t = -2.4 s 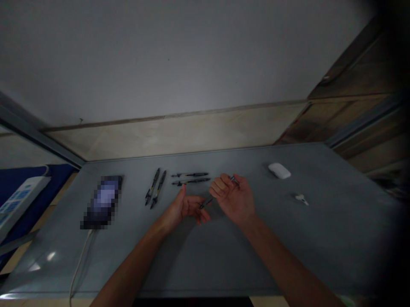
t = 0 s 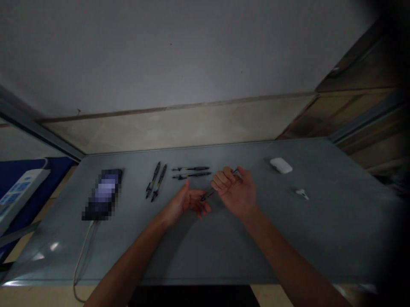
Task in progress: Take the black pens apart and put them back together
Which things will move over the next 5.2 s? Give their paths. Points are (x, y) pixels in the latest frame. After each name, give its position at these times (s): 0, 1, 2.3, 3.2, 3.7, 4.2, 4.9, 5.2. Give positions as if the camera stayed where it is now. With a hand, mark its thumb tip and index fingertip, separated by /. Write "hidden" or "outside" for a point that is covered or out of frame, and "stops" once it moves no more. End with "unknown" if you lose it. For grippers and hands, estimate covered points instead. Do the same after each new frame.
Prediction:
black click pen: (218, 187) (209, 177) (141, 166) (151, 180) stops
black click pen: (192, 176) (192, 176) (192, 176) (188, 179) (189, 180) (193, 184) stops
left hand: (188, 178)/(210, 199) (193, 182)/(194, 183) (147, 165)/(148, 165) (179, 180)/(179, 174) (185, 183)/(186, 178) (191, 190)/(194, 183) (192, 187)/(192, 184) (190, 187)/(190, 186)
right hand: (236, 166)/(236, 182) (229, 163)/(217, 172) (198, 185)/(194, 179) (202, 184)/(195, 177) (203, 183)/(199, 179) (199, 190)/(194, 189) (198, 185)/(198, 187) (200, 186)/(198, 187)

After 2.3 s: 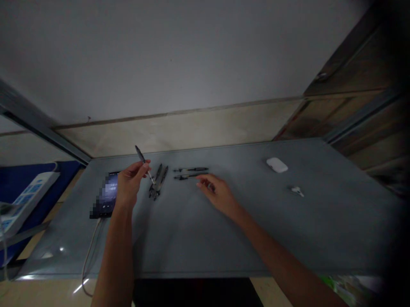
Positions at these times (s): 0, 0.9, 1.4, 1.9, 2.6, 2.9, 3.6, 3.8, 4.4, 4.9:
black click pen: (145, 166) (154, 180) stops
black click pen: (191, 177) (189, 179) (189, 180) (193, 184) (194, 185) (194, 185) (192, 185) (194, 184) (193, 185) (186, 183)
left hand: (150, 166)/(151, 166) (180, 180)/(180, 174) (186, 183)/(187, 178) (191, 190)/(194, 184) (192, 187)/(192, 184) (191, 186)/(191, 186) (190, 185)/(189, 188) (195, 188)/(192, 188) (194, 188)/(194, 186) (190, 184)/(188, 186)
right hand: (197, 184)/(194, 179) (202, 183)/(195, 177) (203, 183)/(199, 180) (199, 189)/(195, 189) (198, 184)/(198, 187) (199, 186)/(198, 186) (198, 187)/(196, 182) (200, 184)/(197, 187) (200, 184)/(197, 186) (208, 177)/(204, 174)

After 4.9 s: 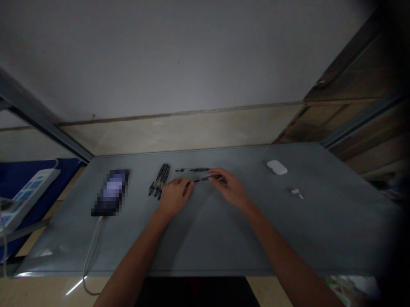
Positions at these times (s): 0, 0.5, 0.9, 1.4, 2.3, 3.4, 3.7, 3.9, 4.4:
black click pen: (190, 182) (183, 186) (183, 187) (187, 190) (185, 188) (181, 184) stops
black pen grip section: (215, 177) (226, 172) (221, 173) (214, 169) stops
right hand: (210, 177)/(207, 174) (222, 171)/(217, 169) (219, 173)/(214, 167) (202, 182)/(194, 186) (206, 176)/(197, 183) (214, 170)/(200, 179) stops

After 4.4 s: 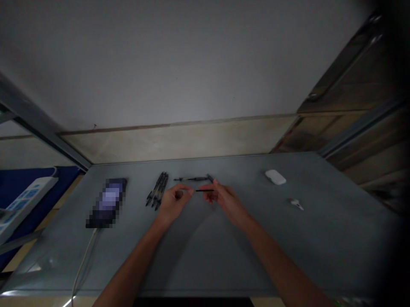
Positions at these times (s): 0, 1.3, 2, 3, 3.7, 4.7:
left hand: (192, 190)/(191, 192) (191, 188)/(192, 197) (192, 189)/(191, 201) (191, 190)/(190, 197) stops

